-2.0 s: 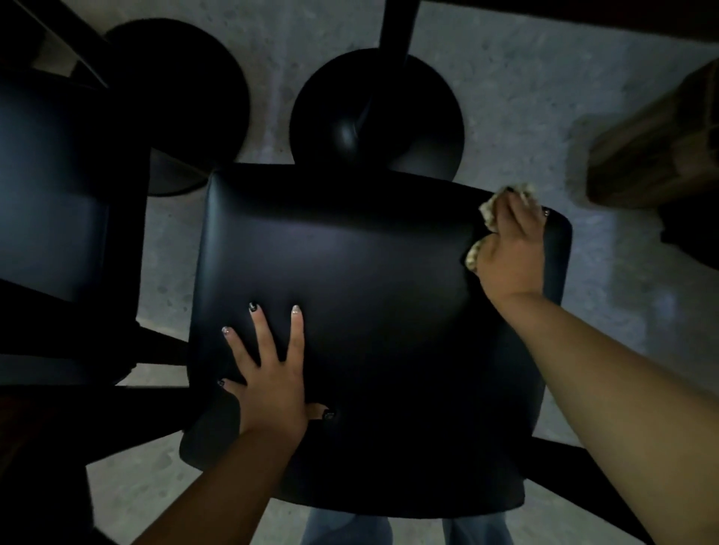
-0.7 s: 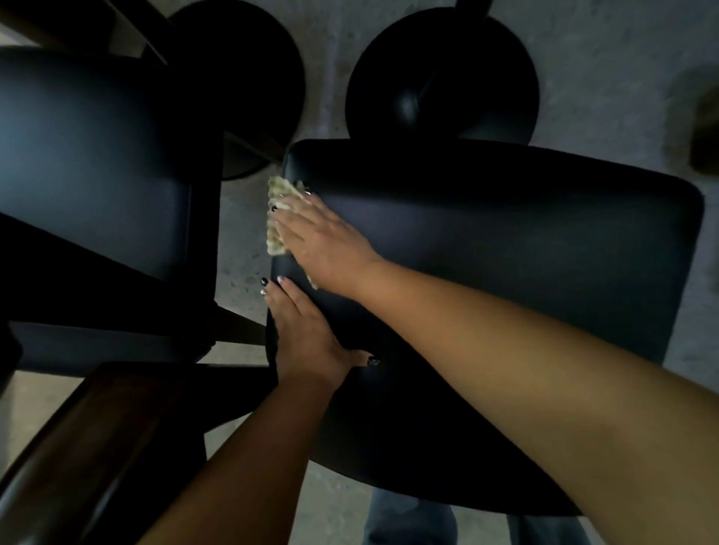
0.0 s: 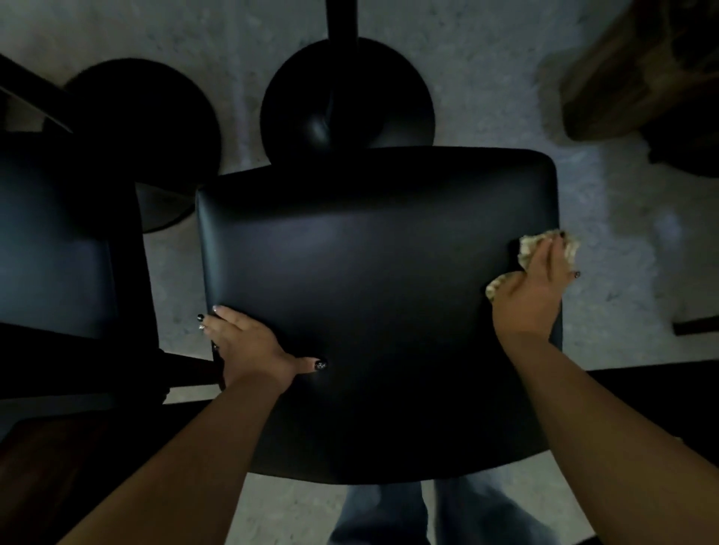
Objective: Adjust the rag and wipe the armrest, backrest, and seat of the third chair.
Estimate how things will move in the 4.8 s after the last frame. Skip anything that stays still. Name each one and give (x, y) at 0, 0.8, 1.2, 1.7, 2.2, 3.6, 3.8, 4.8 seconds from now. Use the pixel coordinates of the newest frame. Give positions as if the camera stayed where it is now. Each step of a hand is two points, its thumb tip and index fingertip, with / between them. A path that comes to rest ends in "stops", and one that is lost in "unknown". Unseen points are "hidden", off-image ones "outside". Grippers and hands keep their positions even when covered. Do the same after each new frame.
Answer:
beige checkered rag: (537, 256) (532, 268) (377, 235) (237, 325) (256, 373) (398, 180) (355, 243) (410, 202)
left hand: (323, 360)/(213, 308) (264, 369)/(234, 274) (181, 301)/(213, 227) (164, 292)/(217, 248) (224, 314)/(258, 228) (235, 323)/(265, 226) (235, 325)/(265, 227) (257, 333)/(311, 249)
right hand: (525, 272)/(550, 238) (511, 283)/(546, 251) (362, 275)/(370, 226) (248, 352)/(230, 328) (279, 385)/(258, 375) (404, 282)/(388, 303) (376, 282)/(357, 250) (423, 235)/(414, 197)

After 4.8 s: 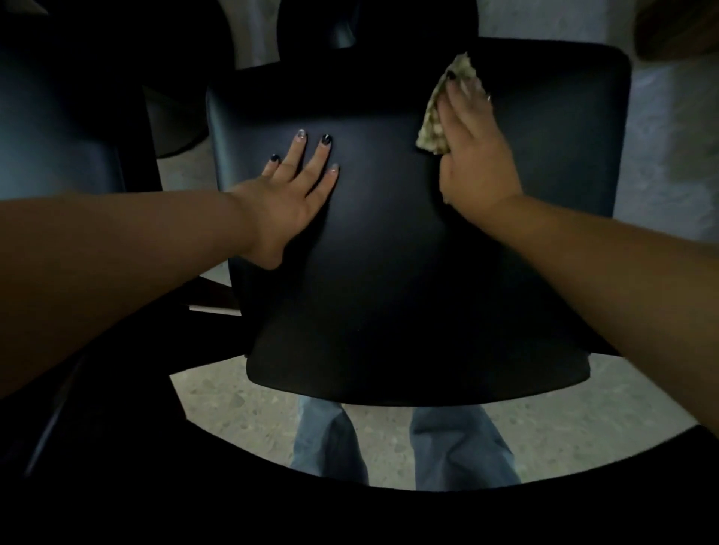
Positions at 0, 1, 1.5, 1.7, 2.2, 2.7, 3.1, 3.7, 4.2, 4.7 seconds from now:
beige checkered rag: (449, 107) hidden hidden hidden (571, 362) (572, 342) (584, 245) (522, 199) (529, 350) (427, 158)
left hand: (274, 251)/(334, 159) (289, 257)/(332, 158) (303, 268)/(327, 155) (303, 265)/(330, 159) (291, 228)/(347, 122) (308, 224)/(345, 108) (298, 213)/(344, 109) (290, 224)/(346, 111) (295, 224)/(345, 112) (298, 221)/(348, 112)

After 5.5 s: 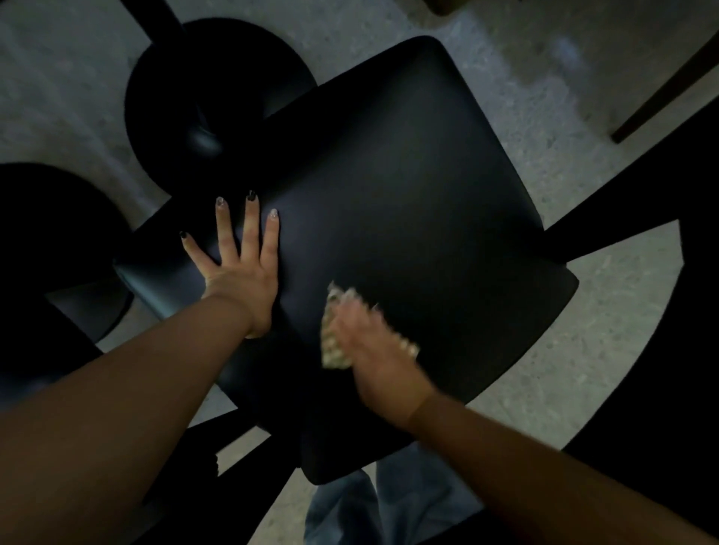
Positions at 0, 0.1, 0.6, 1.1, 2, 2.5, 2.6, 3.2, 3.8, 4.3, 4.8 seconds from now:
beige checkered rag: (348, 330) (412, 237) (310, 263) (450, 92) (312, 401) (367, 458) (382, 440) outside outside outside outside
black chair with wooden armrests: (359, 261) (359, 261) (359, 261) (359, 261) (359, 261) (359, 261) (359, 261) (359, 261) (359, 261) (359, 261) (390, 295)
left hand: (256, 320)/(251, 209) (255, 320)/(252, 209) (274, 303)/(232, 211) (252, 320)/(145, 236) (228, 369)/(196, 272) (182, 376)/(158, 268) (165, 407)/(122, 280) outside (557, 462)/(509, 454) (529, 447)/(486, 431) (556, 425)/(504, 421)
right hand: (365, 355)/(342, 313) (431, 274)/(421, 233) (322, 293)/(313, 249) (448, 106)/(460, 85) (336, 425)/(299, 418) (375, 455)/(342, 431) (382, 451)/(353, 400) outside outside outside outside

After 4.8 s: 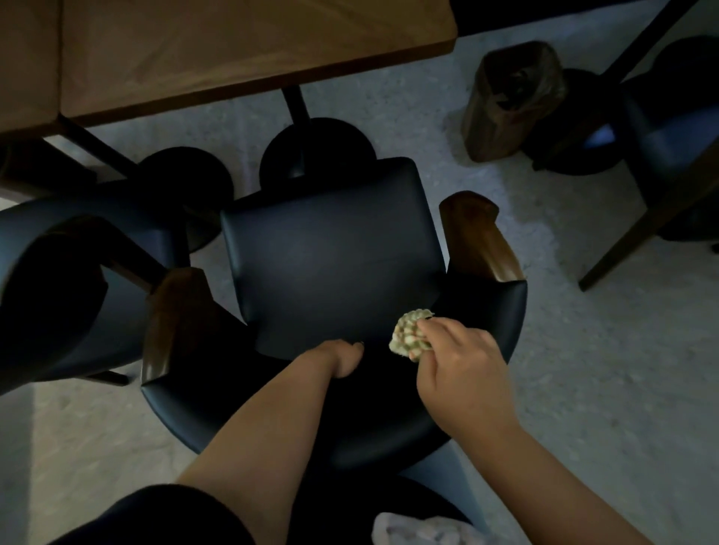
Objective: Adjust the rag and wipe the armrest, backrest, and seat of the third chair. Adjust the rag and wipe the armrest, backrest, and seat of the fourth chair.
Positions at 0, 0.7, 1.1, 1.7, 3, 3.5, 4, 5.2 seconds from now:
beige checkered rag: (411, 335) (409, 276) (406, 252) (398, 266) hidden hidden hidden hidden
black chair with wooden armrests: (337, 281) (335, 246) (335, 232) (316, 213) stops
left hand: (357, 341)/(344, 347) (356, 299)/(349, 296) (358, 283)/(349, 284) (341, 297)/(337, 308) unknown
right hand: (435, 346)/(424, 326) (430, 286)/(421, 277) (427, 257)/(417, 251) (418, 271)/(407, 260) unknown

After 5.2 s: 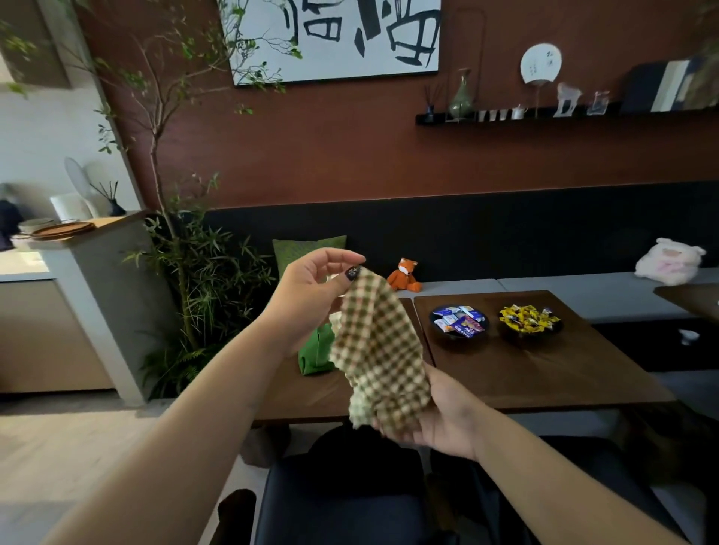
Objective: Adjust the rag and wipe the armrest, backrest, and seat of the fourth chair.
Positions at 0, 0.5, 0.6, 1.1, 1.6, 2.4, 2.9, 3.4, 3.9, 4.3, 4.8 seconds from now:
beige checkered rag: (379, 351) (396, 320) (402, 314) (409, 294) (409, 313) (422, 356) (457, 459) outside (435, 498) (434, 485) (427, 482)
left hand: (353, 273)/(363, 262) (335, 279)/(334, 264) (338, 276)/(333, 257) (327, 266)/(331, 254) (339, 277)/(352, 293) (407, 330)/(412, 322) (394, 477)/(397, 471) outside outside stops
right hand: (407, 358)/(375, 385) (453, 306)/(448, 288) (454, 296)/(447, 270) (468, 263)/(470, 254) (458, 284)/(462, 284) (432, 348)/(433, 349) (462, 474)/(456, 461) outside/(424, 520) (424, 515)/(418, 502) (406, 532)/(409, 520) (419, 487)/(425, 473)

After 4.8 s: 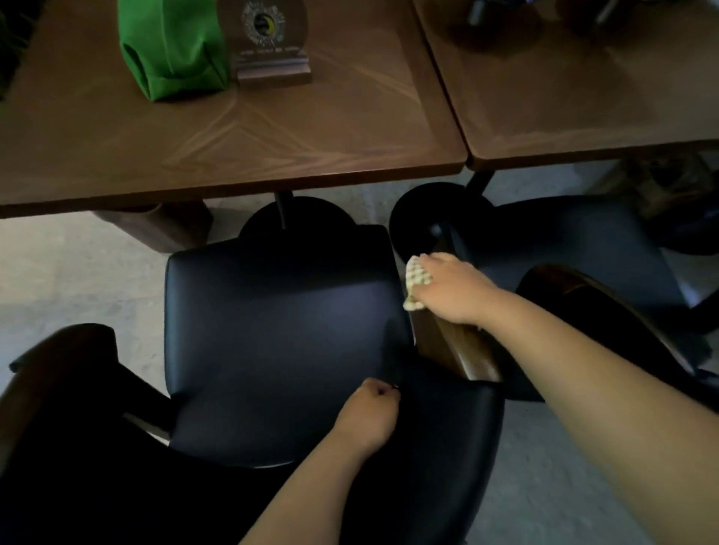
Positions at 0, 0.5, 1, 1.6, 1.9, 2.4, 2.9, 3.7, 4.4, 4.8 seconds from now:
beige checkered rag: (419, 282) (431, 293) (449, 337) (466, 310) (475, 311) (463, 307) (495, 336) (465, 395) (461, 366) (442, 407)
left hand: (393, 383)/(393, 385) (420, 351)/(420, 329) (435, 270)/(442, 285) (437, 271)/(440, 290) (437, 270)/(444, 292) (448, 286)/(446, 301) (435, 297)/(458, 316) outside (288, 537)/outside (282, 540)/outside
right hand: (406, 291)/(413, 268) (436, 295)/(438, 261) (439, 295)/(425, 300) (466, 315)/(468, 282) (463, 320)/(487, 303) (459, 304)/(457, 321) (496, 343)/(475, 336) (450, 410)/(453, 415) (450, 389)/(443, 351) (434, 448)/(418, 383)

